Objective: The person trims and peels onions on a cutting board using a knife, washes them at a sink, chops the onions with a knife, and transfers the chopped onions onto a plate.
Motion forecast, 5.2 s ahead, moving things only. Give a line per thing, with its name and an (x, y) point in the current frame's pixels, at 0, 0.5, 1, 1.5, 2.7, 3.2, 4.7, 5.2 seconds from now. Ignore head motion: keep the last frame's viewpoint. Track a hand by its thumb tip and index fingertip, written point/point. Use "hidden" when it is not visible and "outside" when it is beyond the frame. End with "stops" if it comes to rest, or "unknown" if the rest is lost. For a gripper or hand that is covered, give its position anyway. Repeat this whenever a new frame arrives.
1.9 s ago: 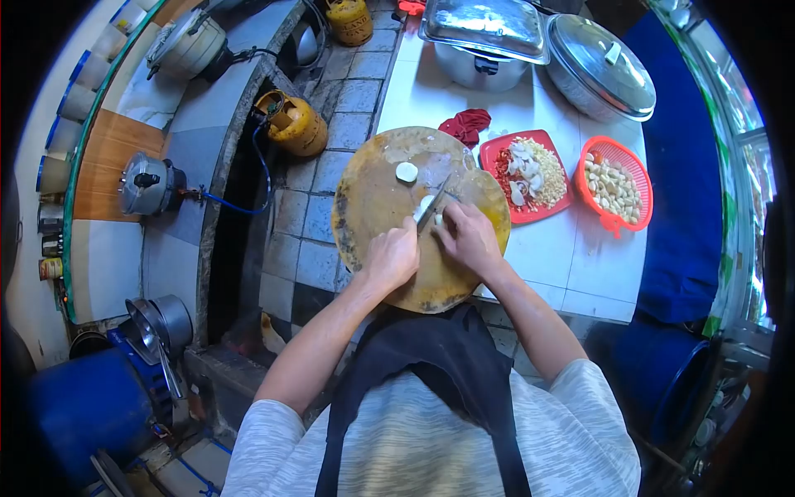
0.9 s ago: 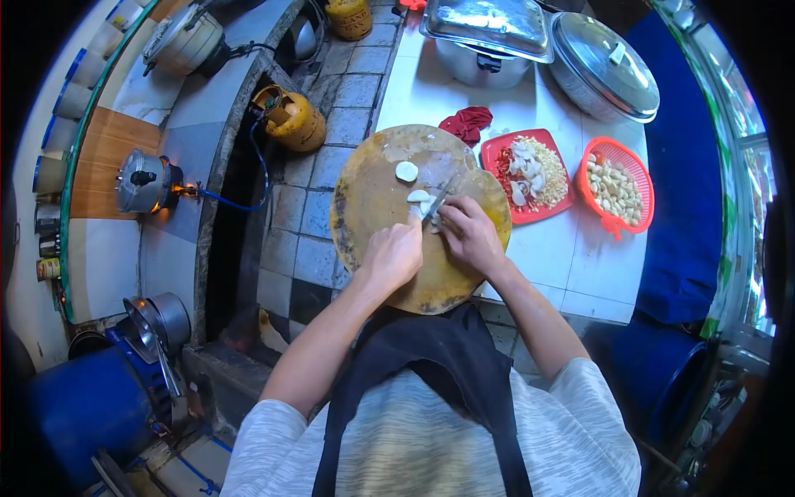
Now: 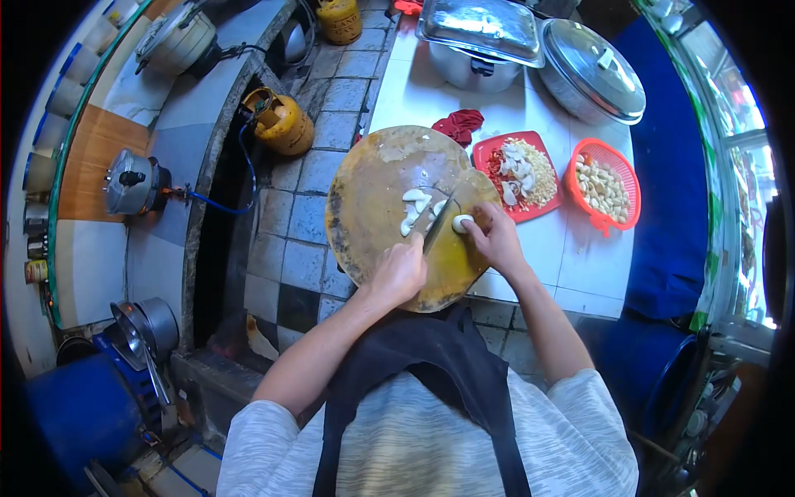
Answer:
kitchen knife with dark handle: (436, 225) (455, 209) (451, 217) (457, 215) (452, 215) (454, 220) (460, 216) (400, 207)
peeled onion half: (462, 224) (450, 228) (449, 229) (449, 231) (445, 235) (447, 235) (451, 231) hidden
bunch of chopped onion pieces: (416, 209) (416, 209) (416, 209) (416, 209) (416, 209) (416, 209) (416, 209) (434, 224)
left hand: (417, 256)/(411, 249) (428, 243)/(424, 235) (425, 249)/(421, 243) (429, 245)/(426, 236) (425, 254)/(419, 246) (426, 251)/(420, 243) (429, 242)/(423, 233) (368, 230)/(369, 216)
right hand: (468, 224)/(470, 216) (457, 233)/(456, 222) (455, 233)/(453, 224) (457, 236)/(456, 229) (456, 247)/(451, 238) (458, 241)/(453, 232) (454, 250)/(459, 232) (408, 243)/(448, 196)

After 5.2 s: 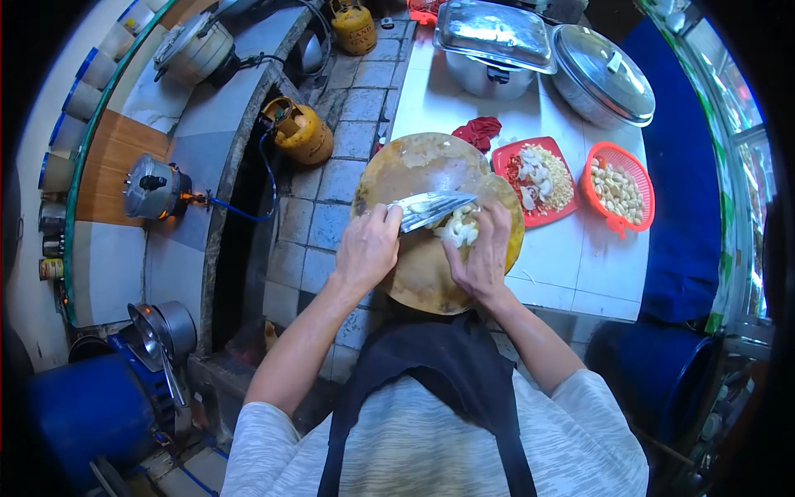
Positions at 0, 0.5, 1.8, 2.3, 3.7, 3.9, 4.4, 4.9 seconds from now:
kitchen knife with dark handle: (425, 210) (396, 226) (497, 209) (496, 192) (401, 226) stops
bunch of chopped onion pieces: (457, 227) (447, 221) (527, 178) (534, 176) hidden hidden hidden hidden
left hand: (394, 233)/(395, 218) (356, 247)/(360, 239) (507, 212)/(507, 209) (492, 215)/(489, 197) (102, 413)/(62, 351) (92, 390)/(61, 338) unknown
right hand: (432, 246)/(471, 200) (435, 243)/(460, 193) (509, 175)/(508, 163) (537, 162)/(537, 148) (328, 299)/(325, 280) (308, 315)/(306, 299) (297, 299)/(288, 286) (275, 271)/(268, 259)

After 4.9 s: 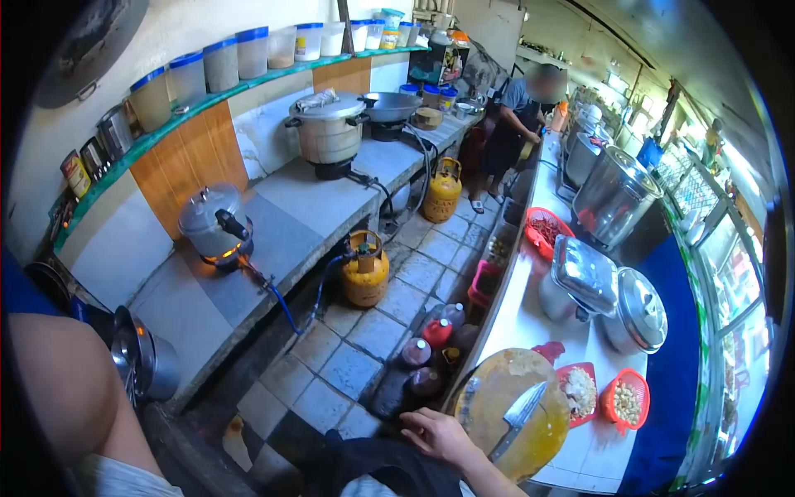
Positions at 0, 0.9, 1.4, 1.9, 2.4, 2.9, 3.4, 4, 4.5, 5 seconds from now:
right hand: (408, 431)/(403, 417) (383, 436)/(381, 423) (401, 440)/(399, 428) (409, 441)/(405, 429) (408, 440)/(406, 428) (410, 434)/(408, 422) (411, 426)/(409, 413) (421, 421)/(419, 409) (442, 396)/(442, 385) (402, 314)/(403, 305)

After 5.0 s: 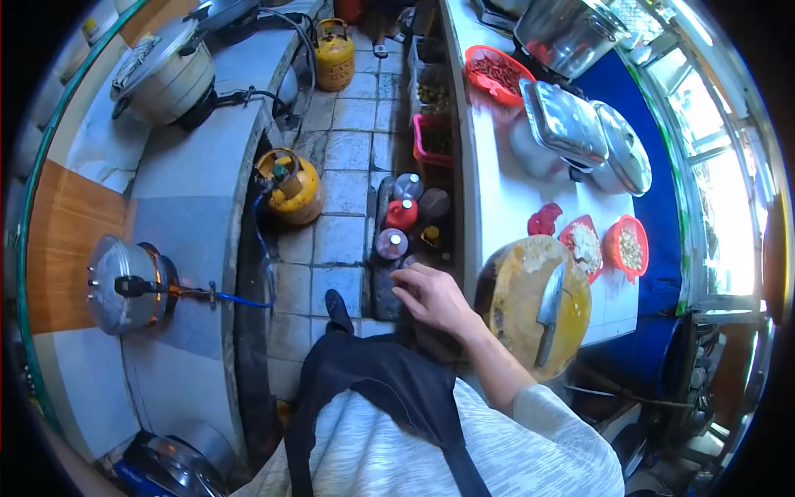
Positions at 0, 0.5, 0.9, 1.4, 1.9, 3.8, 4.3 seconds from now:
small whole onion: hidden hidden hidden hidden (418, 100) (575, 409) (577, 369)
right hand: (396, 287)/(390, 274) (348, 194)/(346, 182) (393, 99)/(393, 101) (424, 99)/(425, 104) (414, 100)/(417, 102) (571, 407)/(585, 405) (572, 371)/(582, 363)

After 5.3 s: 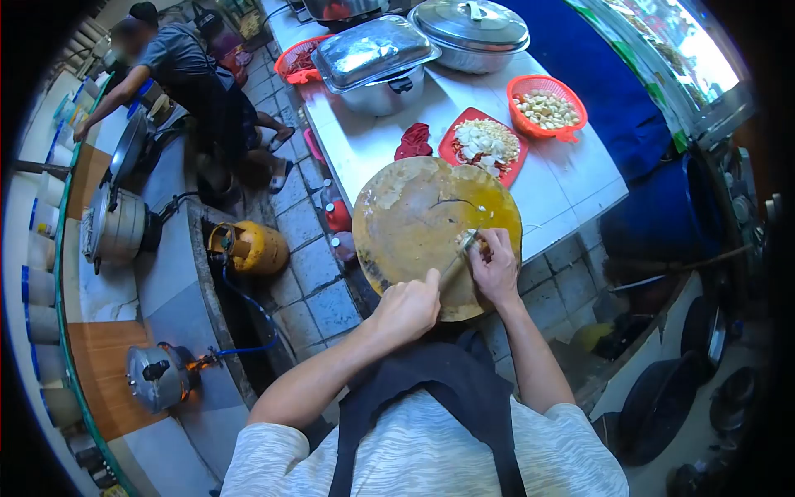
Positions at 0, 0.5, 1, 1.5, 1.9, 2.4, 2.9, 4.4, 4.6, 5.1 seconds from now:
kitchen knife with dark handle: (453, 265) (480, 236) (444, 250) (462, 281) (477, 264) (478, 234) (437, 226) (434, 214) (475, 253) (492, 256)
small whole onion: (476, 244) (482, 247) (484, 253) (486, 259) (490, 257) (479, 255) (447, 243) (466, 239) (463, 237) (471, 244)
left hand: (433, 293)/(423, 287) (463, 272)/(454, 265) (433, 282)/(426, 272) (437, 307)/(433, 299) (450, 295)/(446, 288) (455, 267)/(454, 250) (433, 259)/(434, 240) (443, 249)/(429, 219) (467, 269)/(444, 229) (483, 275)/(463, 237)
right hand: (476, 247)/(480, 236) (479, 251)/(482, 239) (483, 259)/(490, 248) (484, 262)/(491, 251) (487, 259)/(494, 250) (495, 263)/(498, 250) (451, 257)/(456, 232) (464, 253)/(463, 225) (469, 251)/(467, 225) (475, 261)/(474, 235)

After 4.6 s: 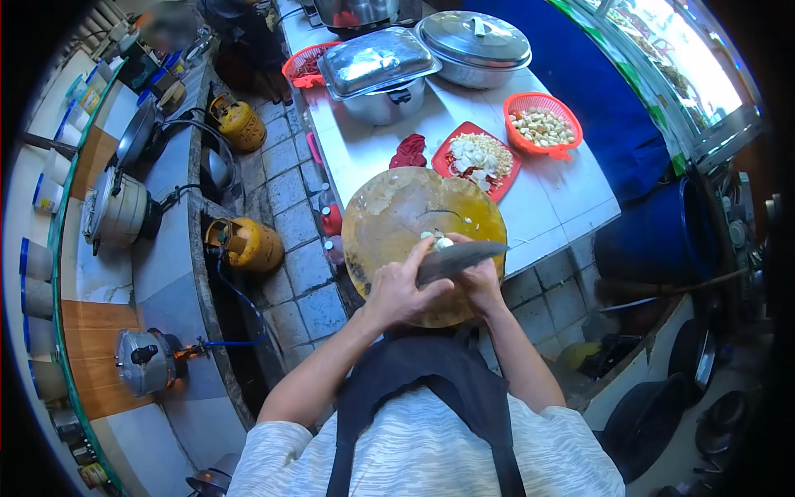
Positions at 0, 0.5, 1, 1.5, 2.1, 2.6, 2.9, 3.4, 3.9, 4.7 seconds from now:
kitchen knife with dark handle: (452, 261) (468, 265) (441, 218) (469, 257) (454, 240) (456, 239) (472, 255) (483, 254) (423, 239) (388, 240)
small whole onion: (445, 246) (453, 254) (460, 261) (463, 263) (466, 265) (475, 260) (490, 260) (491, 261) (474, 208) (472, 208)
left hand: (445, 276)/(427, 238) (461, 284)/(444, 246) (430, 240)/(445, 245) (459, 269)/(447, 249) (438, 267)/(435, 250) (443, 263)/(435, 246) (461, 275)/(446, 244) (478, 277)/(468, 245) (426, 259)/(433, 270) (384, 263)/(376, 249)
right hand: (449, 260)/(450, 235) (455, 270)/(456, 245) (470, 268)/(468, 242) (470, 268)/(471, 243) (468, 269)/(468, 246) (466, 272)/(472, 241) (489, 265)/(483, 233) (496, 264)/(481, 231) (478, 217)/(475, 197) (463, 256)/(468, 237)

